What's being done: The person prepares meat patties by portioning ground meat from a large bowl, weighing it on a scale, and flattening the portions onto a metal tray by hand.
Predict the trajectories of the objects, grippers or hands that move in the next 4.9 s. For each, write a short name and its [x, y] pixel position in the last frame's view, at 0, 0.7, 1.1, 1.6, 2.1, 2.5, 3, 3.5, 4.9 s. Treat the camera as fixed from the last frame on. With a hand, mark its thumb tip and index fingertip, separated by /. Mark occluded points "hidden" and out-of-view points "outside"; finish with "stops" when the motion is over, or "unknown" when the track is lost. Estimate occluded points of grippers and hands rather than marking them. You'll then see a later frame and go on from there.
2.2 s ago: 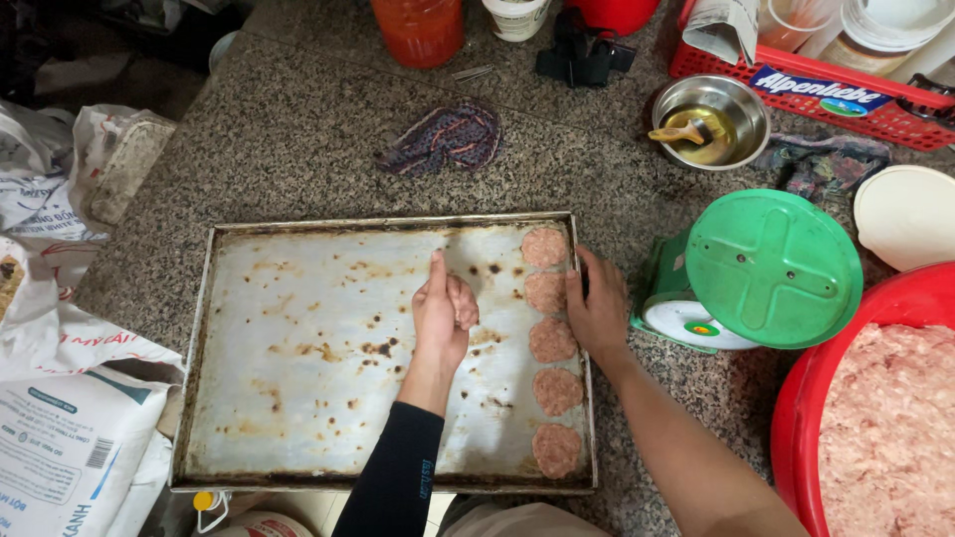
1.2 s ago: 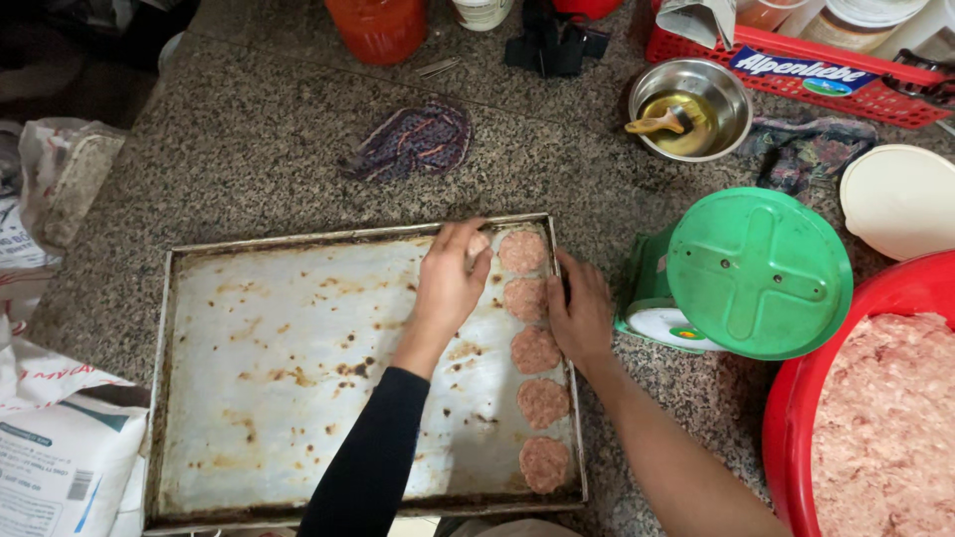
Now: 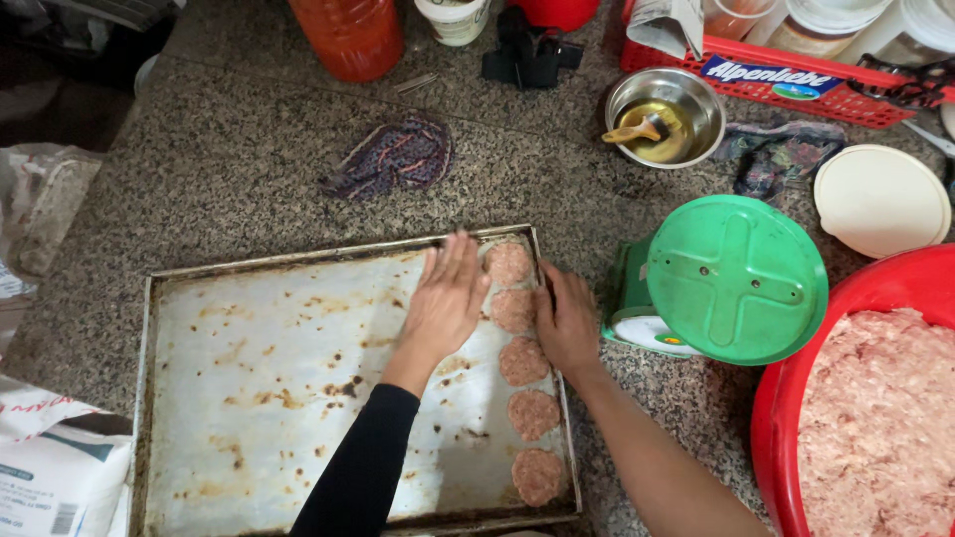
pink ground meat patty: hidden hidden [459, 266] [459, 266] [459, 266] [459, 268] [460, 270] hidden [482, 278]
left hand: [484, 276]/[466, 239] [490, 282]/[477, 248] [483, 315]/[468, 263] [483, 290]/[469, 248] [484, 309]/[469, 263] [486, 286]/[475, 255] [474, 311]/[460, 266] [485, 291]/[474, 251] [601, 370]/[601, 334]
right hand: [542, 291]/[544, 262] [542, 289]/[543, 263] [542, 289]/[544, 261] [542, 289]/[544, 263] [543, 290]/[544, 264] [542, 292]/[544, 267] [542, 292]/[543, 266] [544, 292]/[545, 267] [615, 418]/[603, 372]

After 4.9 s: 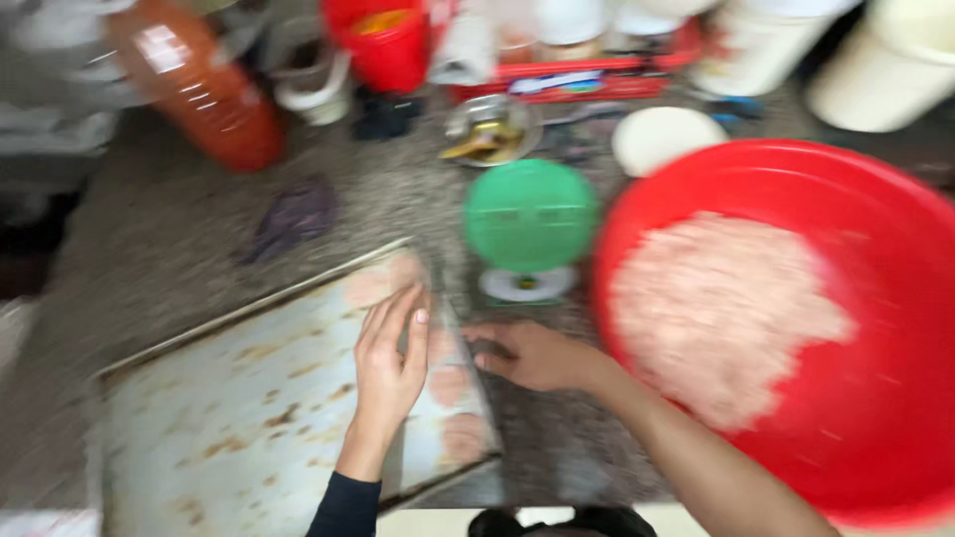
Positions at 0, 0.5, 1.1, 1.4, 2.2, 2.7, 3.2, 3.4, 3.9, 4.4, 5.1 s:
pink ground meat patty: hidden hidden hidden hidden hidden hidden hidden hidden [731, 319] [659, 283] [547, 227]
left hand: [422, 312]/[417, 288] [800, 350]/[814, 341] [692, 363]/[691, 376] [693, 340]/[712, 334] [716, 400]/[708, 395] [764, 390]/[769, 382] [710, 333]/[717, 334] [727, 377]/[730, 367] [724, 333]/[744, 323] [703, 333]/[705, 327] [543, 233]/[551, 217]
right hand: [483, 364]/[469, 333] outside/[941, 264] [904, 289]/[895, 278] [896, 292]/[890, 280] [890, 292]/[881, 283] [884, 293]/[875, 285] [876, 295]/[867, 285] [875, 296]/[866, 288] [877, 298]/[869, 286] [876, 290]/[865, 279] [701, 272]/[686, 262]

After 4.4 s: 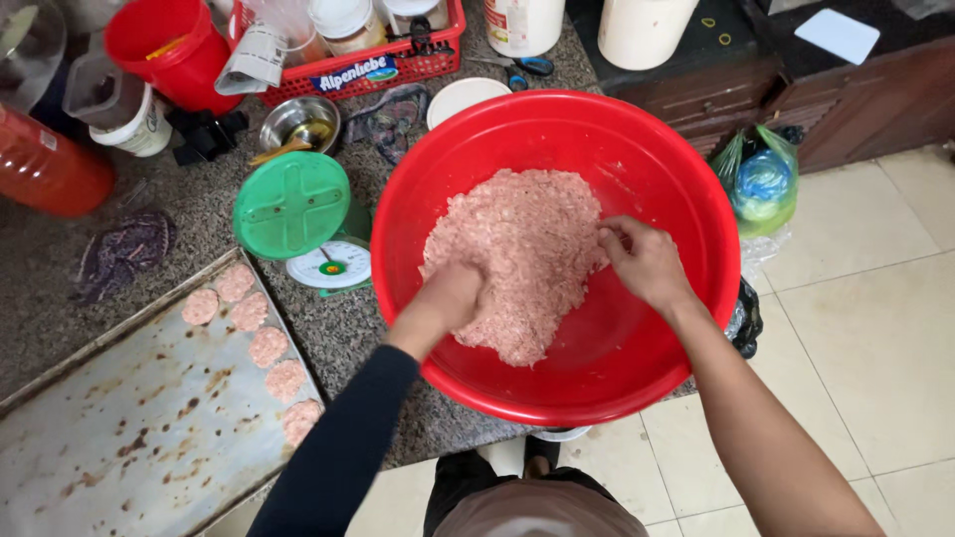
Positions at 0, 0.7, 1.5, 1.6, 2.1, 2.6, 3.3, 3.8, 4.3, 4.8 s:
pink ground meat patty: [430, 253] [307, 216] [293, 232] [293, 232] [293, 232] [295, 227] [266, 234] [261, 236] [256, 237] [202, 395]
left hand: [493, 293]/[493, 287] [298, 222]/[309, 206] [264, 224]/[267, 211] [275, 232]/[279, 212] [261, 213]/[267, 207] [285, 223]/[284, 217] [376, 250]/[382, 240] [314, 218]/[314, 206] [274, 228]/[262, 202] [176, 383]/[195, 380]
right hand: [603, 232]/[603, 223] [432, 237]/[429, 230] [366, 234]/[369, 234] [361, 236]/[363, 236] [353, 242]/[357, 238] [357, 243]/[359, 239] [457, 191]/[449, 189] [465, 209]/[456, 211] [421, 222]/[413, 222] [303, 269]/[297, 271]

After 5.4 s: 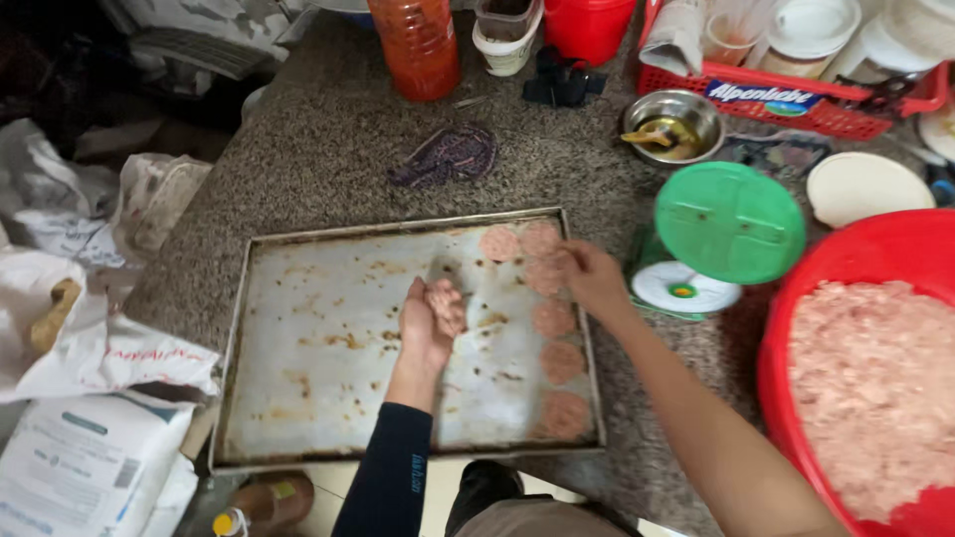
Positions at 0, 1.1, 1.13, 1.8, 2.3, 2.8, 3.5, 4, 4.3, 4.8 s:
pink ground meat patty: [443, 304] hidden hidden hidden [433, 285] [439, 273] [421, 294] [450, 238] [459, 233] hidden
left hand: [418, 274]/[444, 278] [430, 245]/[435, 280] [431, 247]/[438, 278] [430, 250]/[440, 282] [413, 262]/[433, 270] [426, 254]/[442, 258] [407, 270]/[425, 280] [451, 243]/[450, 219] [455, 225]/[450, 211] [473, 264]/[460, 229]
right hand: [563, 255]/[559, 247] [558, 265]/[564, 251] [558, 264]/[564, 252] [564, 253]/[570, 245] [564, 252]/[569, 243] [564, 252]/[570, 245] [545, 257]/[552, 242] [494, 296]/[503, 285] [490, 299]/[498, 292] [498, 297]/[507, 293]

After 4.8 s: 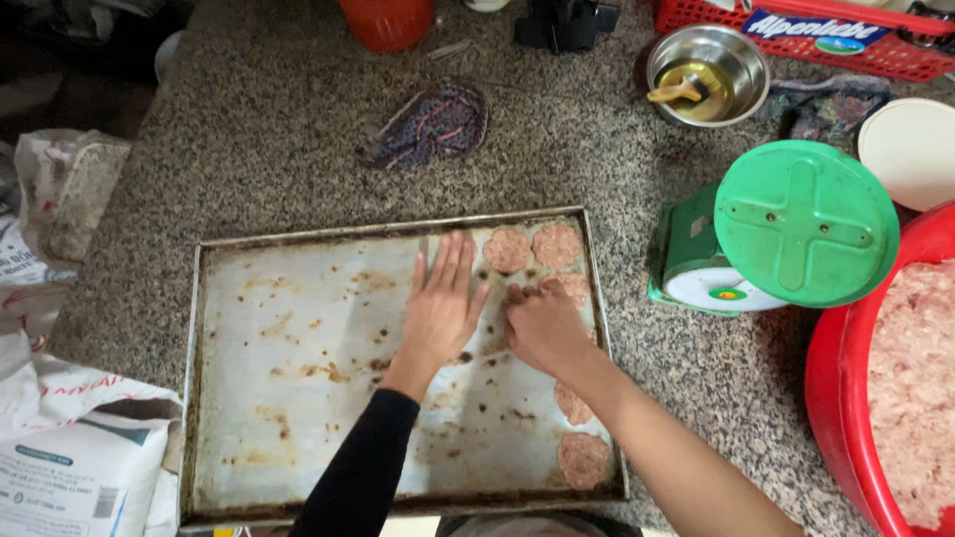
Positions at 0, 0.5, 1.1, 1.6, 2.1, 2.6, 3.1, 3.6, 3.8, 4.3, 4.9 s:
left hand: [484, 287]/[464, 244] [483, 267]/[468, 233] [493, 282]/[475, 245] [476, 296]/[464, 246] [488, 290]/[476, 247] [471, 297]/[468, 249] [484, 288]/[473, 243] [434, 253]/[425, 217] [459, 295]/[450, 247] [463, 290]/[450, 246] [442, 259]/[449, 229]
right hand: [516, 323]/[524, 315] [516, 324]/[519, 309] [512, 322]/[519, 317] [508, 320]/[518, 319] [510, 320]/[518, 318] [513, 319]/[520, 317] [513, 319]/[516, 307] [513, 322]/[516, 297] [512, 318]/[515, 303] [507, 323]/[512, 313] [511, 326]/[513, 305]

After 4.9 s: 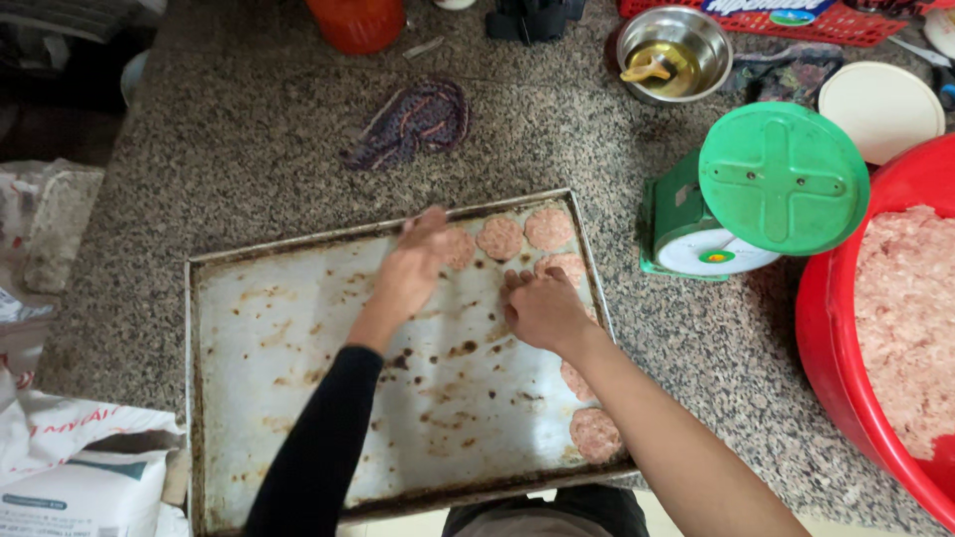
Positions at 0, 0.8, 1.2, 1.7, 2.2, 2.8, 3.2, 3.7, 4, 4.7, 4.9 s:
left hand: [440, 248]/[444, 219] [472, 294]/[456, 250] [468, 269]/[458, 233] [463, 288]/[451, 245] [441, 285]/[428, 247] outside outside outside outside outside outside
right hand: [513, 308]/[513, 288] [507, 307]/[512, 302] [511, 308]/[510, 293] [513, 306]/[518, 301] [524, 286]/[514, 267] outside outside outside outside outside outside

